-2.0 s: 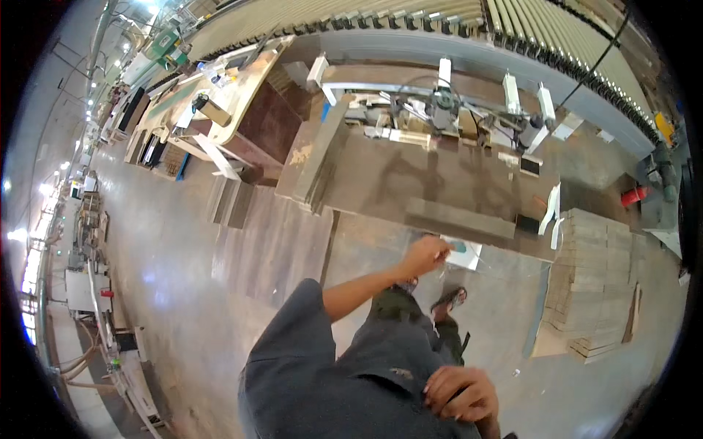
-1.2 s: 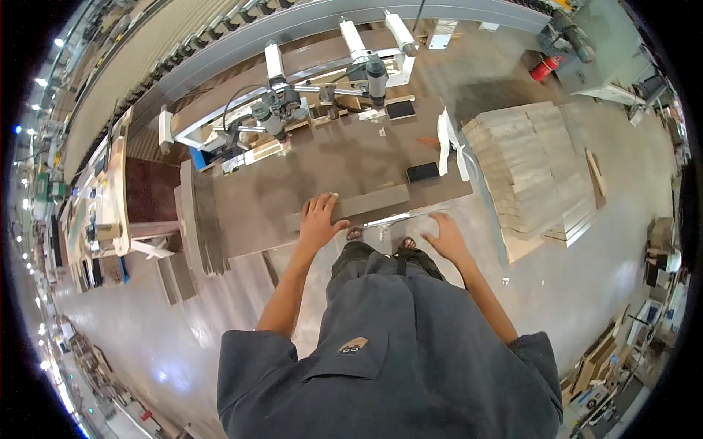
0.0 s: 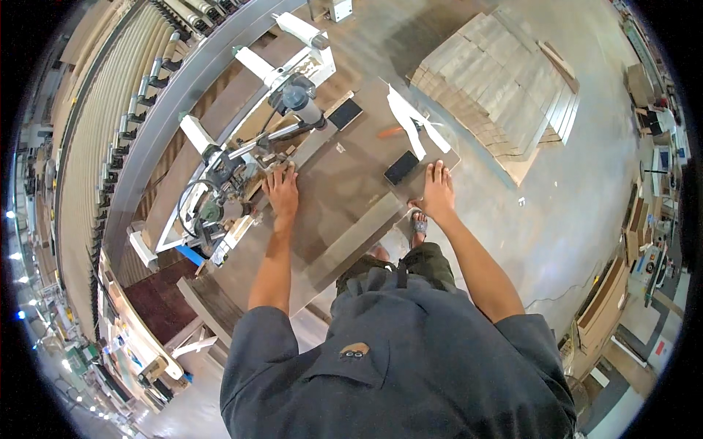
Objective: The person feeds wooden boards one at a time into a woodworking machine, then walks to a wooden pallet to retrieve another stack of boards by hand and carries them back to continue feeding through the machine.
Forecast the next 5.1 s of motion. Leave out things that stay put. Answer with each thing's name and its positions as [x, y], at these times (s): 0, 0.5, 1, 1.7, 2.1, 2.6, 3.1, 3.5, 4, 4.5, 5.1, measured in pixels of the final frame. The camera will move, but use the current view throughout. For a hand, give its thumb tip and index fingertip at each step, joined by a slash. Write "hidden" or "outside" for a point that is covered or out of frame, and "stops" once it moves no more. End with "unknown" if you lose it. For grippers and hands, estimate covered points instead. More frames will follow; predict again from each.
grey-brown wooden board: [298, 158] [304, 153] [287, 156] [292, 166] [296, 162] [295, 160] [297, 159] [294, 164] [299, 185] [252, 281] [235, 300]
left hand: [295, 173]/[289, 164] [295, 175]/[300, 164] [287, 168]/[284, 160] [294, 173]/[292, 163] [296, 173]/[294, 164] [294, 172]/[291, 162] [294, 173]/[289, 162] [297, 172]/[288, 163] [308, 191]/[289, 179] [259, 282]/[242, 286] [323, 267]/[305, 256]

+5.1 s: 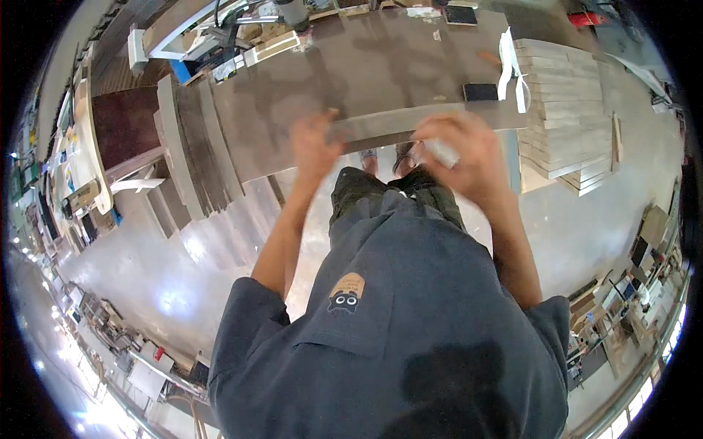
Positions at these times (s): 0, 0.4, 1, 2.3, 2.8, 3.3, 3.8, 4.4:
grey-brown wooden board: [395, 121] [393, 121] [375, 29] [379, 21] stops
left hand: [344, 133]/[330, 111] [372, 138]/[369, 111] [359, 38]/[351, 26] [350, 35]/[367, 25] stops
right hand: [423, 151]/[425, 136] [467, 138]/[496, 115] unknown

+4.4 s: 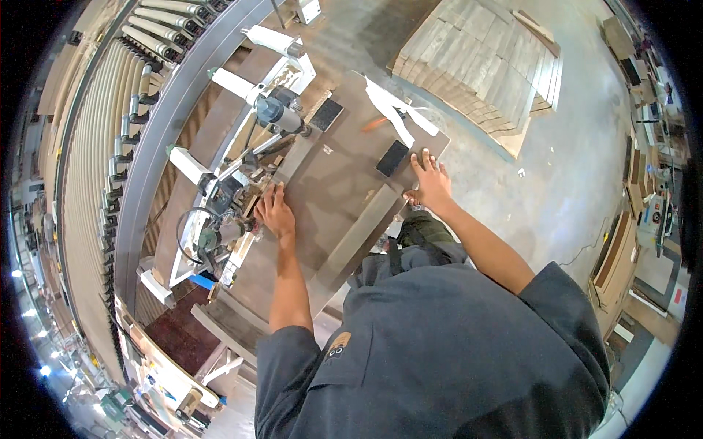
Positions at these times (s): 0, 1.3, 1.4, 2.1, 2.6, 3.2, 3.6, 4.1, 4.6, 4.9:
grey-brown wooden board: [285, 173] [309, 211] [307, 211] [252, 312] [252, 322] stops
grey-brown wooden board: [357, 234] [357, 234] [357, 234] [357, 234] [357, 234] [357, 235] [358, 232] [296, 181] [291, 174] [293, 174]
left hand: [280, 196]/[280, 185] [315, 218]/[293, 206] [317, 221]/[294, 208] [268, 312]/[255, 319] [237, 335]/[225, 346] [363, 260]/[340, 248] [362, 250]/[344, 235] [297, 195]/[287, 184] [288, 191]/[290, 177] [295, 183]/[296, 172]
right hand: [408, 196]/[414, 154] [407, 190]/[412, 149] [410, 188]/[414, 149] [414, 179]/[417, 139] [412, 182]/[417, 141] [415, 181]/[418, 141] [409, 190]/[415, 147] [410, 192]/[415, 150] stops

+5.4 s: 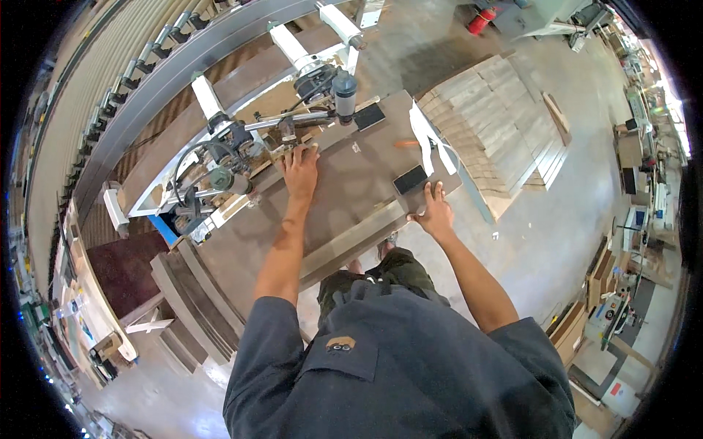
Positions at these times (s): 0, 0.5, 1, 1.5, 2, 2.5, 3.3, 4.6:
grey-brown wooden board: [309, 149] [309, 148] [306, 153] [307, 150] [303, 151] [303, 149] [302, 150] [266, 227]
left hand: [317, 155]/[317, 146] [314, 157]/[319, 146] [302, 164]/[310, 152] [303, 163]/[311, 150] [303, 162]/[310, 148] [301, 158]/[311, 146] [305, 159]/[307, 148] [278, 231]/[260, 221]

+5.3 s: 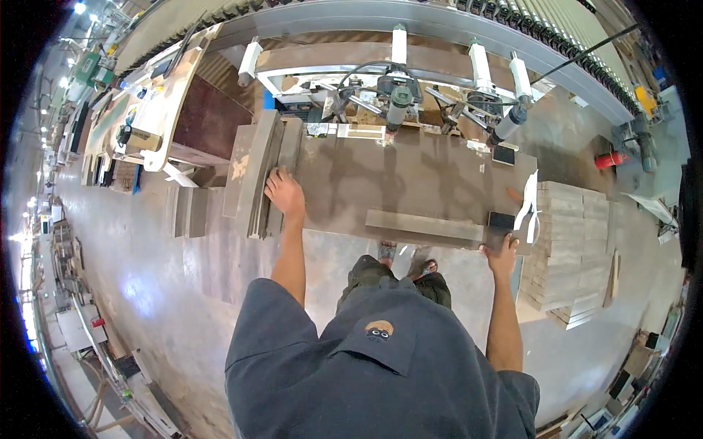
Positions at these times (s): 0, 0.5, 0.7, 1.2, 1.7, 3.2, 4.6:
grey-brown wooden board: [426, 225] [428, 229] [423, 227] [435, 157] [439, 153] [446, 144] [445, 144]
left hand: [292, 174]/[284, 167] [420, 244]/[422, 221] [409, 236]/[415, 217] [421, 165]/[427, 150] [427, 157]/[434, 150] [437, 152]/[450, 147] [440, 149]/[449, 146]

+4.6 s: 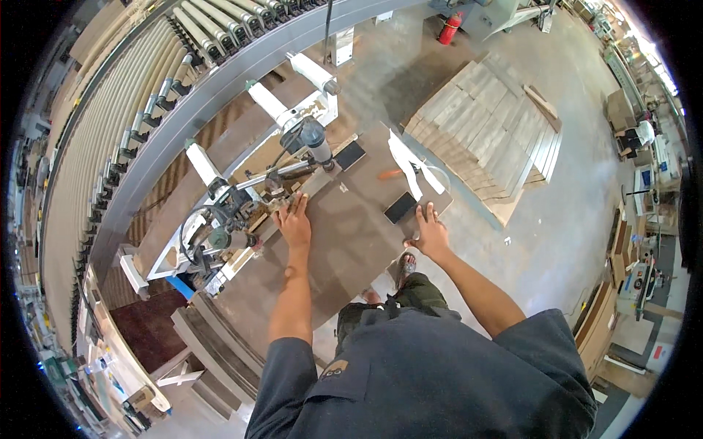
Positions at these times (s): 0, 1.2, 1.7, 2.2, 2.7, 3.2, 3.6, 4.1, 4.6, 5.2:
grey-brown wooden board: [301, 196] [303, 198] [298, 201] [308, 243] [230, 332] [233, 340] [233, 340] hidden hidden hidden
left hand: [301, 206]/[304, 196] [303, 205]/[301, 197] [303, 209]/[290, 199] [314, 255]/[300, 244] [244, 334]/[230, 334] [322, 300]/[314, 290] [363, 291]/[361, 280] [448, 256]/[446, 246] [471, 240]/[467, 226] [503, 216]/[486, 212]
right hand: [406, 245]/[420, 205] [406, 244]/[419, 204] [404, 242]/[418, 203] [411, 237]/[423, 198] [411, 234]/[422, 195] [410, 233]/[421, 198] [437, 279]/[443, 263] [464, 317]/[465, 316] [478, 298]/[475, 300] [538, 242]/[528, 247]

